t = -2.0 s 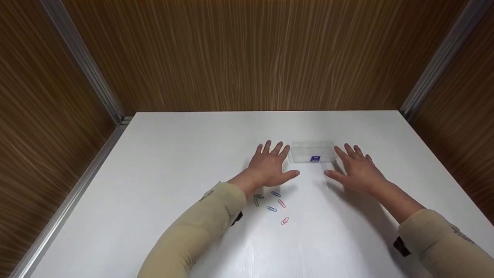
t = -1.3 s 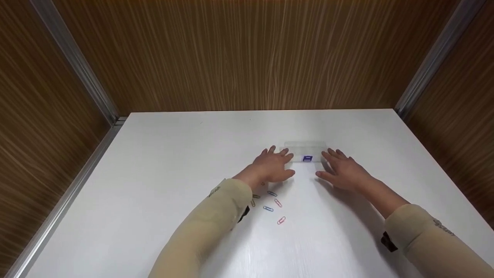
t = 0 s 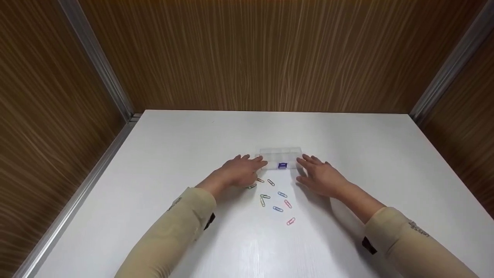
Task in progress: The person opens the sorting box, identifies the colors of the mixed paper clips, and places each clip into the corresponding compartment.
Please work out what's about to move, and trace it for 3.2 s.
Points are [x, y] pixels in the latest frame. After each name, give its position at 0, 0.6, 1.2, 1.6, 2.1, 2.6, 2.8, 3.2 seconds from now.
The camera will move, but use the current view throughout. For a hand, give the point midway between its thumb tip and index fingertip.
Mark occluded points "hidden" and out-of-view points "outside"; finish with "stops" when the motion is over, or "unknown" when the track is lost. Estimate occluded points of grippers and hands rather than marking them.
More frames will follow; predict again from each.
left hand: [265, 165] [265, 165] [265, 166] [274, 162] [282, 160] [282, 162] stops
right hand: [302, 167] [302, 169] [302, 171] [301, 171] [301, 169] [303, 156] stops

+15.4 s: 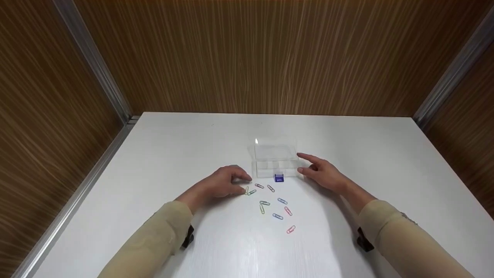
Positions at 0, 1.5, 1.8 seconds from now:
yellow paper clip: [247, 190] [249, 185] [251, 170]
left hand: [252, 185] [251, 182] [253, 168]

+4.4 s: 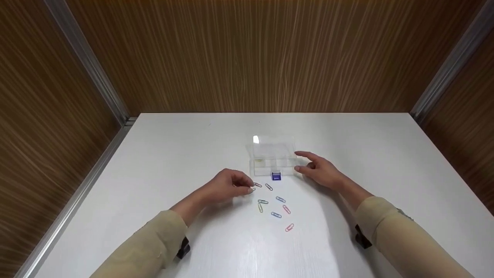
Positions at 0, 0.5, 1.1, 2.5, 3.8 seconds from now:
left hand: [257, 187] [263, 202] [263, 204] stops

